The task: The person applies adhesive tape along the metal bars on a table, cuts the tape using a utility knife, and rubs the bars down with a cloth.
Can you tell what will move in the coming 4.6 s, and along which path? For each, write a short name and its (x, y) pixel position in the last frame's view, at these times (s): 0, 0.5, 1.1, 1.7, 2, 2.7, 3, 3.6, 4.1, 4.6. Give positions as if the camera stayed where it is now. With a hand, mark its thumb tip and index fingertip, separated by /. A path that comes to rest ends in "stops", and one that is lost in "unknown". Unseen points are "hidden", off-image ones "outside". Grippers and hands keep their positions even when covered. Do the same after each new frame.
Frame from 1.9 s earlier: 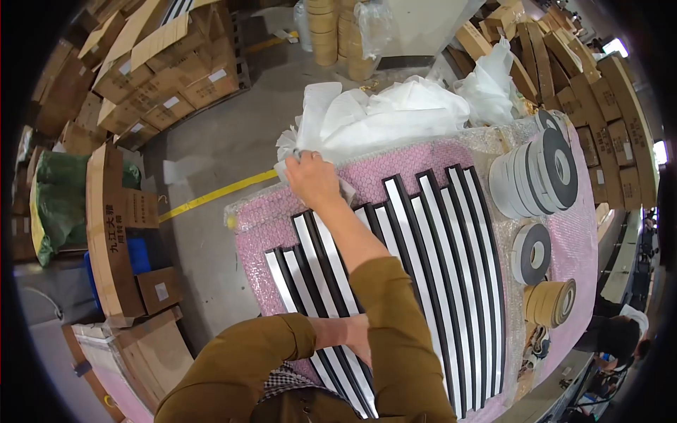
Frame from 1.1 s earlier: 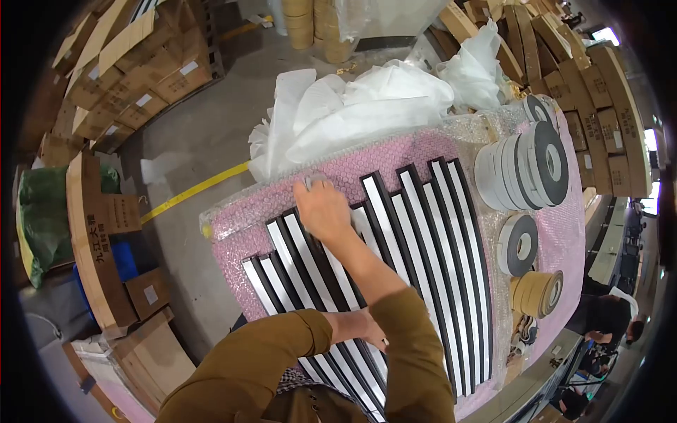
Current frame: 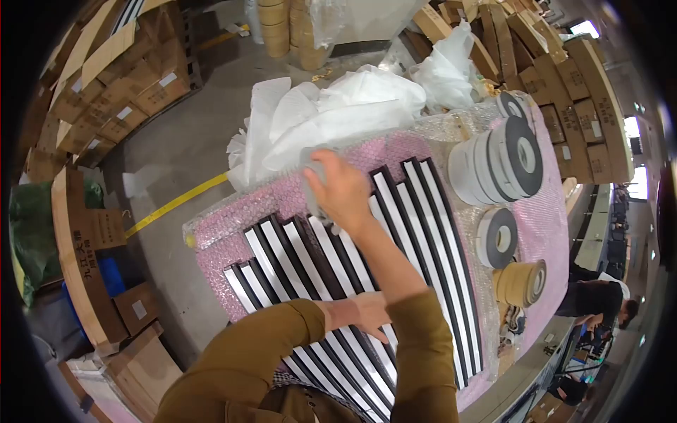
grey wiping cloth: (317, 180) (358, 221) (388, 253) (340, 149) (402, 239) (399, 165) (415, 236) (409, 155) (418, 206) (450, 204)
left hand: (383, 341)/(405, 316) (395, 331)/(419, 302) (410, 320)/(436, 290) (410, 308)/(437, 283) (415, 319)/(445, 290) (426, 316)/(448, 288) (422, 303)/(446, 273) (428, 300)/(455, 269) (440, 298)/(464, 266) (437, 300)/(460, 267)
right hand: (306, 174)/(314, 157) (343, 229)/(339, 219) (378, 256)/(379, 238) (332, 145)/(338, 141) (400, 252)/(399, 234) (389, 171)/(410, 145) (407, 243)/(410, 229) (408, 158)/(416, 137) (421, 208)/(420, 203) (456, 213)/(456, 197)

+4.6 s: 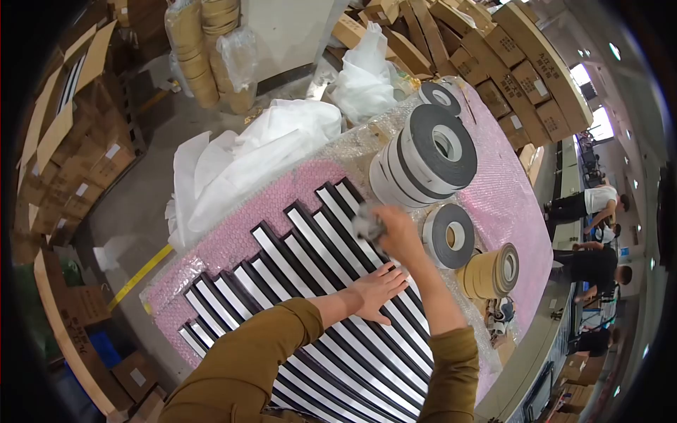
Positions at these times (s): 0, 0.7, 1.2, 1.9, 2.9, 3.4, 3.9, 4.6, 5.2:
grey wiping cloth: (368, 223) (326, 185) (355, 208) (408, 350) outside outside outside outside (261, 409)
left hand: (388, 321)/(406, 282) (391, 319)/(405, 283) (389, 320)/(402, 285) (357, 349)/(377, 333) outside/(284, 416) unknown
right hand: (379, 230)/(372, 214) (318, 177)/(314, 172) (360, 206)/(355, 198) (422, 343)/(414, 325) outside outside/(427, 421) outside outside (251, 407)/(251, 399)

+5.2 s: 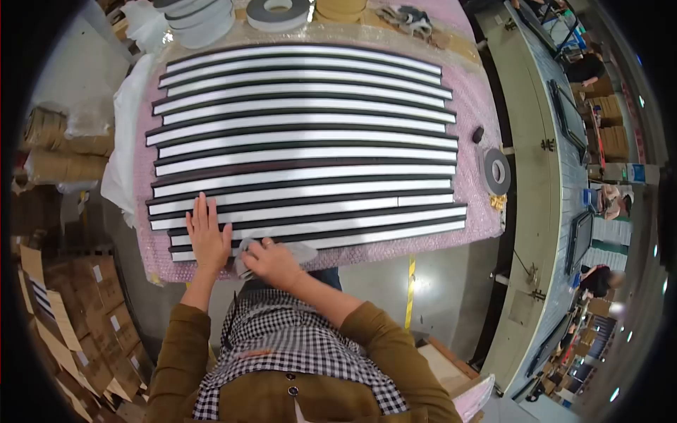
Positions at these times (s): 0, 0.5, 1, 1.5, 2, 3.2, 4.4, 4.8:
grey wiping cloth: (267, 255) (422, 235) (475, 224) (277, 255) (299, 247) (257, 234) (466, 212) (397, 194)
right hand: (258, 261)/(247, 251) (431, 237)/(423, 231) (478, 230)/(475, 219) (274, 271)/(267, 261) (306, 258)/(294, 245) (245, 247)/(241, 235) (473, 220)/(459, 210) (405, 210)/(388, 191)

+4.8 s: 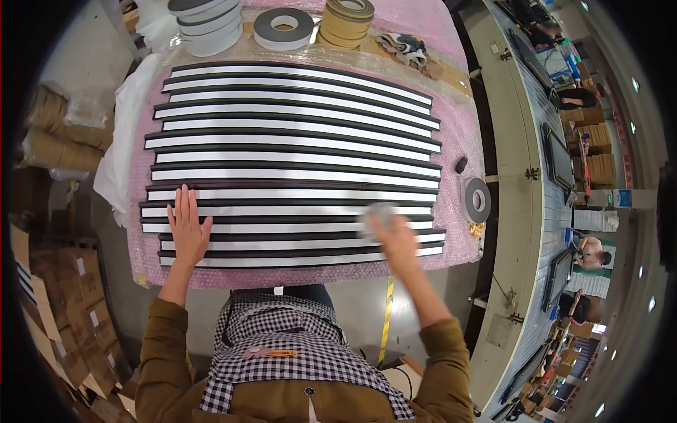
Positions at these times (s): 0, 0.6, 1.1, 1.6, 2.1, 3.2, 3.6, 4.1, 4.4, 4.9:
grey wiping cloth: (379, 220) (287, 225) (395, 222) (398, 222) (428, 223) (380, 208) (333, 200) (237, 223) (333, 222) (355, 187)
left hand: (205, 215)/(190, 190) (199, 208)/(188, 183) (201, 207)/(192, 182) (374, 242)/(384, 224) (375, 237)/(385, 223) (213, 303)/(212, 302) (175, 218)/(163, 199) (203, 204)/(195, 178) (203, 201)/(195, 176) (187, 189)/(172, 165)
right hand: (385, 235)/(370, 217) (281, 237)/(268, 223) (402, 231)/(386, 221) (403, 233)/(391, 222) (435, 231)/(422, 222) (383, 226)/(376, 206) (341, 217)/(329, 199) (234, 238)/(224, 233) (343, 228)/(328, 228) (362, 202)/(344, 192)

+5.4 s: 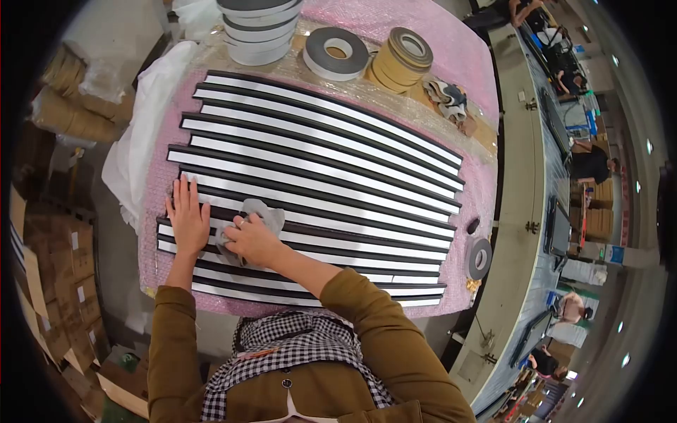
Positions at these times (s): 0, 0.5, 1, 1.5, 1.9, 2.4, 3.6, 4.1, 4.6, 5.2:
grey wiping cloth: (250, 225) (398, 251) (442, 260) (411, 259) (364, 264) (259, 216) (416, 245) (447, 251) (292, 185) (262, 181)
right hand: (238, 250)/(235, 246) (389, 268)/(383, 267) (437, 269)/(434, 268) (414, 267)/(411, 262) (369, 276)/(366, 259) (270, 230)/(260, 220) (424, 251)/(415, 235) (452, 258)/(446, 242) (308, 200)/(292, 182) (274, 190)/(267, 174)

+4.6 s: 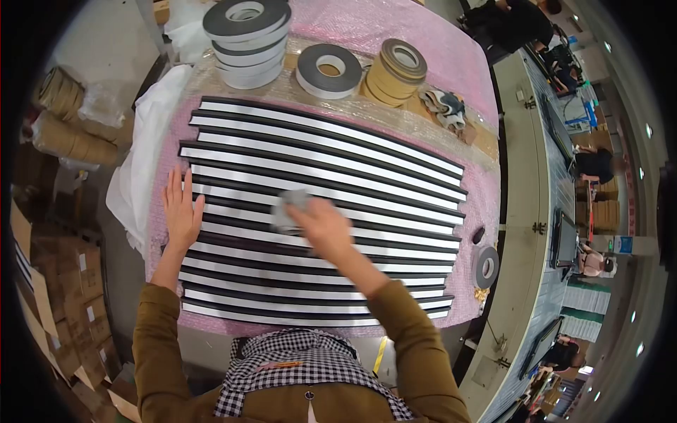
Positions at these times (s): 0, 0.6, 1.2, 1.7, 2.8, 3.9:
grey wiping cloth: (291, 211) (262, 207) (418, 233) (457, 242) (256, 165) (470, 216)
left hand: (197, 195)/(189, 170) (205, 175)/(198, 151) (202, 174)/(197, 152) (203, 174)/(197, 151) (231, 144)/(227, 121) (229, 143)/(225, 121)
right hand: (307, 225)/(290, 208) (275, 215)/(266, 200) (427, 241)/(419, 227) (461, 244)/(458, 233) (267, 178)/(260, 163) (474, 217)/(469, 204)

